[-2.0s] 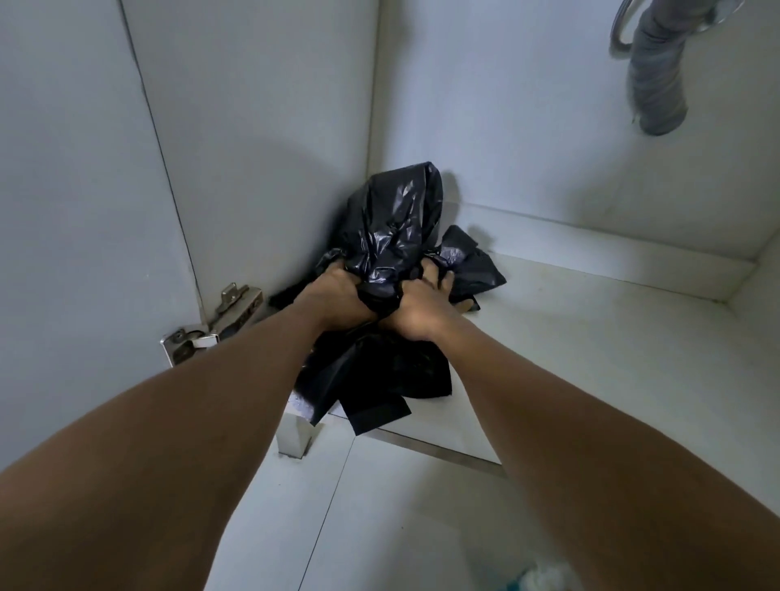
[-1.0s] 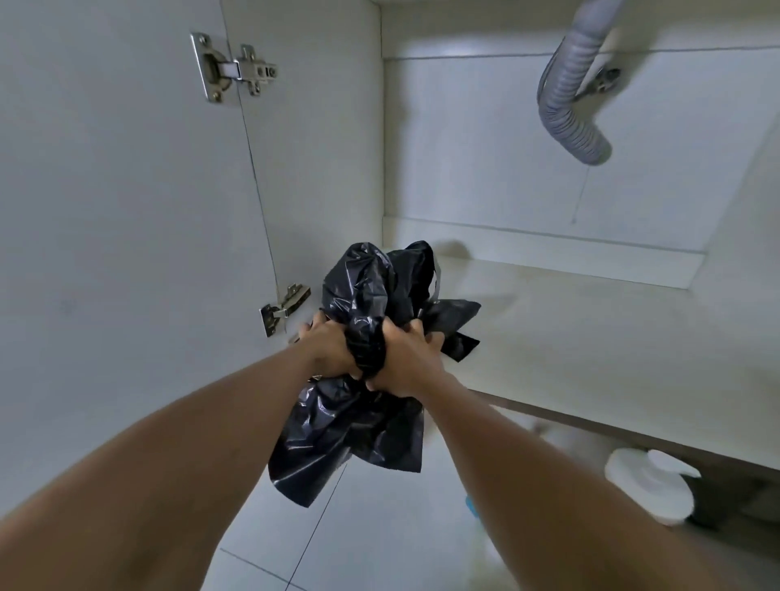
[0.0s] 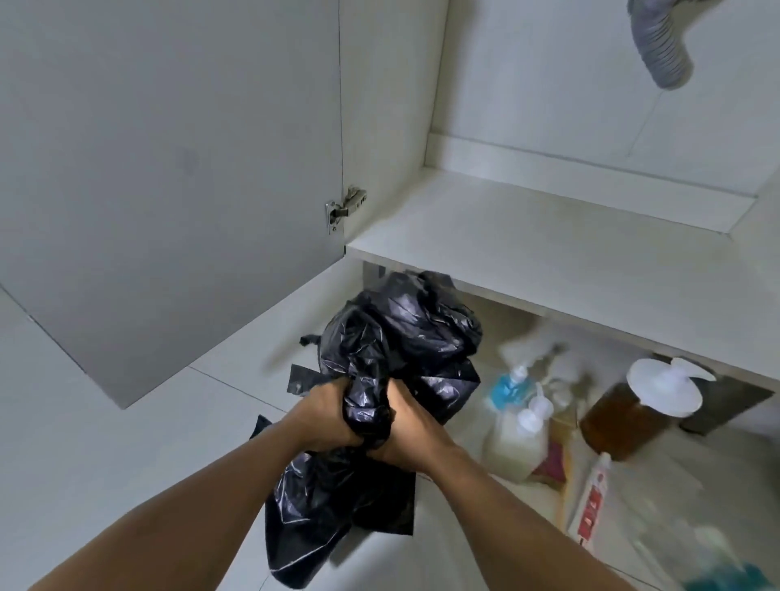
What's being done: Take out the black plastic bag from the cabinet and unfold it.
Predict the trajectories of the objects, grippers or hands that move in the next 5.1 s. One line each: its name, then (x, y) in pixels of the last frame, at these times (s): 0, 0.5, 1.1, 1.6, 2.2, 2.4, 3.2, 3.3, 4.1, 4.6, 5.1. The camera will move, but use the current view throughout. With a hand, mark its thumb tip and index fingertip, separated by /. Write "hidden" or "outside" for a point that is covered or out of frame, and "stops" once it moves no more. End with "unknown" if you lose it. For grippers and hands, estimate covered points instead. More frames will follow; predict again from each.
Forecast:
black plastic bag: (372, 414) (369, 418) (355, 415) (353, 406) stops
clear plastic container: (652, 494) (652, 494) (652, 494) (652, 494) (652, 494) (652, 494) (712, 476) (734, 458) (572, 588) outside outside
left hand: (368, 440)/(358, 398) (351, 445)/(336, 383) (344, 429)/(327, 371) (412, 360)/(379, 312) (637, 440)/(630, 431) (602, 488)/(596, 479) (667, 483)/(651, 472) (695, 481)/(671, 463) (537, 549)/(526, 567) (569, 523)/(529, 512) (564, 492)/(561, 488)
right hand: (362, 445)/(372, 390) (411, 365)/(429, 332) (360, 384)/(370, 387) (471, 314)/(471, 318) (728, 467)/(727, 472) (693, 473)/(685, 476) (753, 508)/(745, 495) outside/(772, 484) outside/(626, 584) (641, 581)/(638, 569) (600, 498)/(594, 470)

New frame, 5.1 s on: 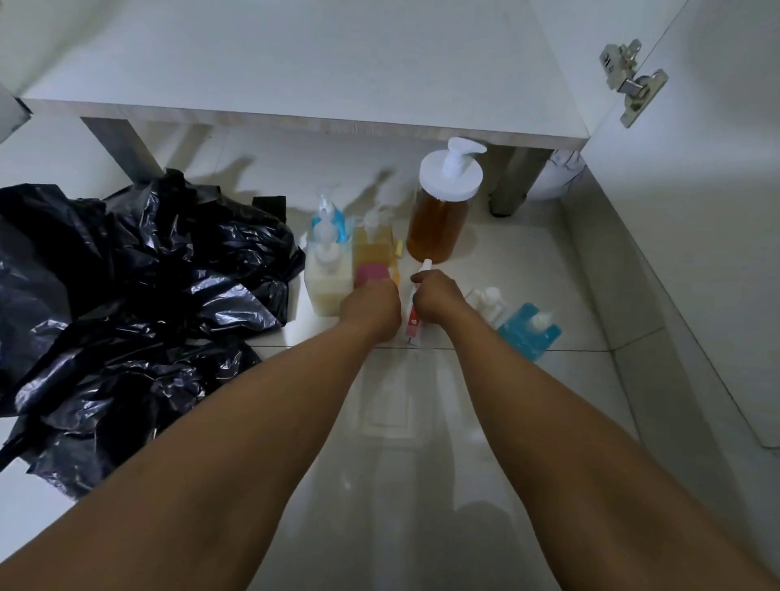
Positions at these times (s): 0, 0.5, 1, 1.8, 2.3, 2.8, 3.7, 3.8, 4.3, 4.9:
clear plastic container: (396, 400) (396, 400) (396, 400) (396, 400) (396, 400) (396, 400) (395, 400) (401, 402) (416, 119) hidden
yellow toothbrush: (397, 266) (397, 271) (415, 259) (387, 362) (382, 369) (374, 376) hidden hidden hidden hidden
red and white toothpaste tube: (416, 311) (411, 274) (431, 241) (402, 378) (400, 382) (394, 378) hidden hidden hidden hidden
left hand: (389, 305)/(388, 304) (390, 298)/(395, 296) (420, 278)/(416, 281) (387, 382)/(372, 374) (376, 369)/(370, 361) (377, 359)/(365, 349) (357, 386)/(360, 372) (358, 386)/(366, 380) (181, 24)/(262, 69) unknown
right hand: (421, 299)/(419, 277) (419, 287)/(409, 279) (428, 224)/(434, 213) (402, 364)/(410, 355) (402, 363)/(406, 351) (377, 345)/(408, 332) (418, 391)/(426, 380) (429, 394)/(434, 383) (616, 54)/outside unknown

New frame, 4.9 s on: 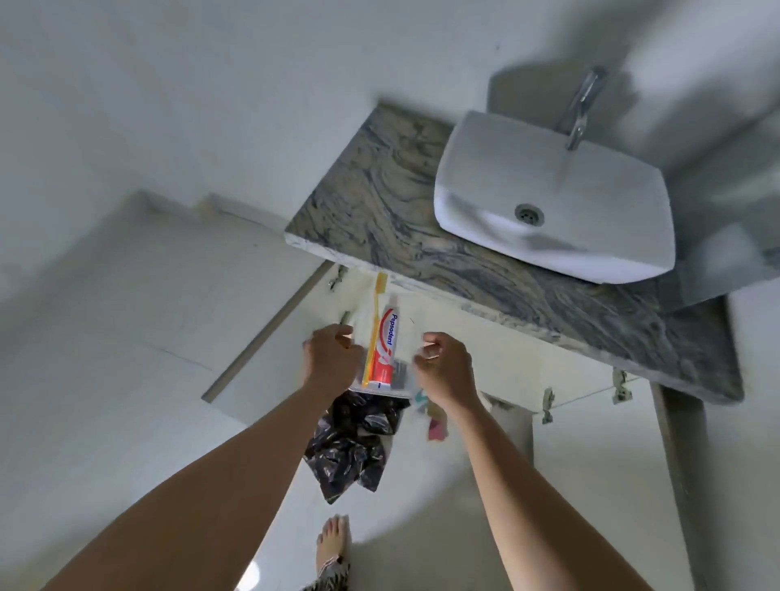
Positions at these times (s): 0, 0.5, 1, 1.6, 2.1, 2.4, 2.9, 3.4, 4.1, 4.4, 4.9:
clear plastic container: (386, 351) (357, 221) (362, 210) (358, 211) (358, 211) (358, 211) hidden hidden hidden hidden hidden
large amber pump bottle: (469, 407) (469, 407) (469, 407) (469, 407) (469, 407) (469, 407) (469, 407) (471, 410) (493, 393) (498, 361) (528, 324)
left hand: (356, 347)/(357, 332) (322, 233)/(317, 196) (340, 213)/(320, 194) (339, 244)/(340, 237) (450, 381)/(445, 373) (474, 425)/(467, 417) (464, 425)/(460, 412) (470, 420)/(467, 404) (492, 383)/(497, 381) (498, 347)/(499, 350) (531, 316)/(531, 311)
right hand: (419, 357)/(421, 340) (379, 245)/(379, 227) (375, 235)/(384, 216) (396, 255)/(399, 250) (506, 402)/(501, 395) (524, 429)/(522, 424) (484, 426)/(491, 417) (471, 422)/(477, 403) (491, 393)/(507, 380) (490, 363)/(502, 356) (519, 325)/(544, 313)

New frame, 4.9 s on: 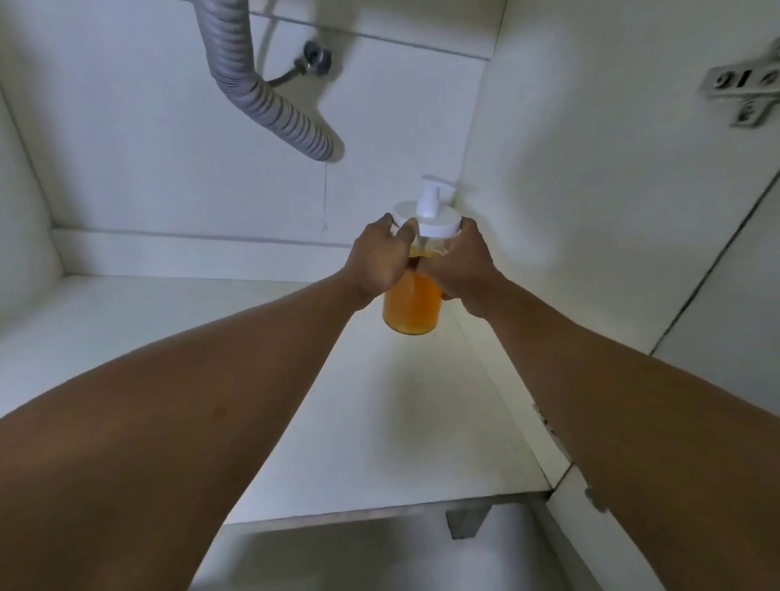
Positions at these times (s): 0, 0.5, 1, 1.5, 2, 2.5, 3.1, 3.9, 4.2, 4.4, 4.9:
cream square pump bottle: outside outside outside outside outside outside outside outside outside outside (234, 338)
small yellow pump bottle: outside outside outside outside outside outside outside outside outside outside (433, 337)
left hand: (413, 219)/(411, 229) (376, 312)/(355, 306) (372, 319)/(355, 307) (371, 319)/(355, 309) (371, 319)/(355, 312) (363, 381)/(343, 364) outside/(231, 556) outside outside outside (281, 397)/(216, 332)
right hand: (398, 260)/(437, 222) (413, 253)/(454, 233) (421, 254)/(456, 222) (425, 257)/(444, 229) (417, 261)/(439, 220) (414, 411)/(423, 401) outside/(331, 583) outside outside outside (406, 385)/(438, 332)

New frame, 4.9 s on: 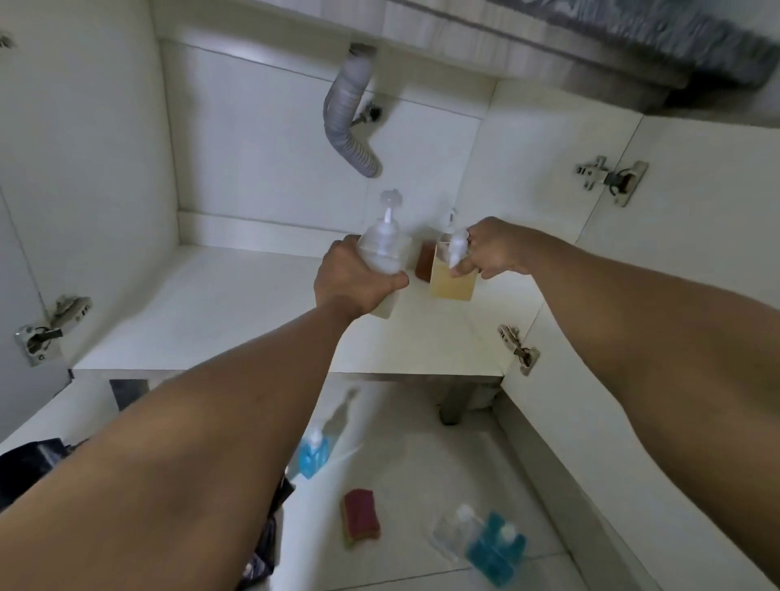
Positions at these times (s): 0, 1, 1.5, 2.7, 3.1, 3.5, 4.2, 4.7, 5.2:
cream square pump bottle: (384, 258) (412, 262) (411, 266) (437, 263) (438, 263) stops
small yellow pump bottle: (453, 268) (440, 296) (438, 296) (440, 295) (440, 295) (440, 295) (443, 296) (441, 293) (444, 288)
left hand: (409, 274)/(375, 256) (430, 271)/(405, 258) (428, 274)/(403, 260) (413, 296)/(391, 285) (413, 296)/(391, 285) (414, 296)/(390, 286) (410, 298)/(392, 289) (409, 300)/(392, 290) (412, 337)/(392, 330)
right hand: (446, 279)/(457, 263) (439, 293)/(451, 270) (437, 292)/(447, 274) (430, 261)/(445, 251) (432, 257)/(446, 244) (438, 256)/(450, 248) (455, 284)/(451, 278) (453, 284)/(448, 277) (448, 313)/(438, 293)

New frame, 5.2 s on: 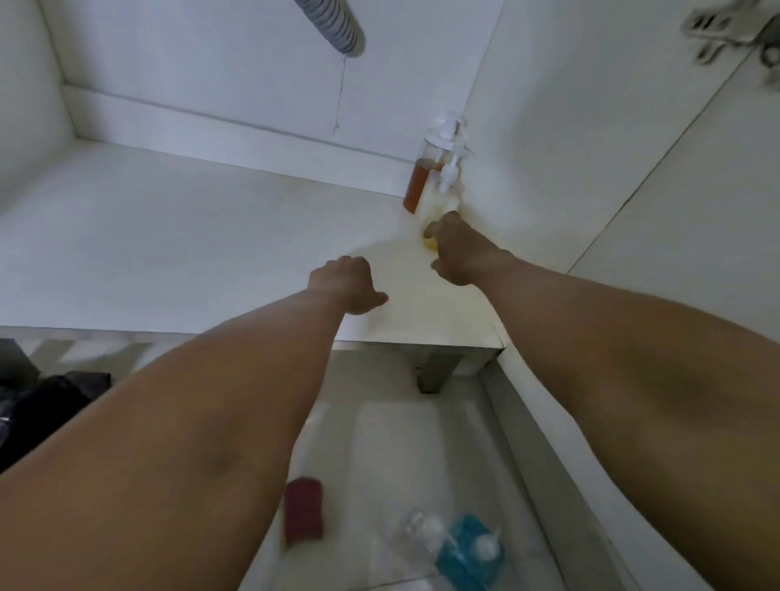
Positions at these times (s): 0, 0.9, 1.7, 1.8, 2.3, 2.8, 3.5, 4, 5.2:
small clear pump bottle: (414, 542) (427, 545) (392, 262) (395, 253) (396, 238) (404, 241) (407, 240) (408, 241) (482, 232)
blue square pump bottle: (470, 554) (469, 571) (467, 290) (459, 272) (449, 262) (452, 260) (454, 247) stops
left hand: (386, 293)/(361, 280) (423, 577)/(426, 518) (408, 275)/(390, 236) (405, 266)/(388, 232) (402, 243)/(383, 209) (408, 254)/(384, 236) (411, 254)/(387, 238) (412, 256)/(389, 239) (426, 283)/(409, 265)
right hand: (439, 263)/(428, 233) outside/(466, 512) (463, 295)/(446, 247) (458, 282)/(440, 238) (456, 259)/(437, 232) (450, 271)/(446, 245) (460, 259)/(450, 240) (460, 244)/(452, 238) (466, 250)/(480, 244)

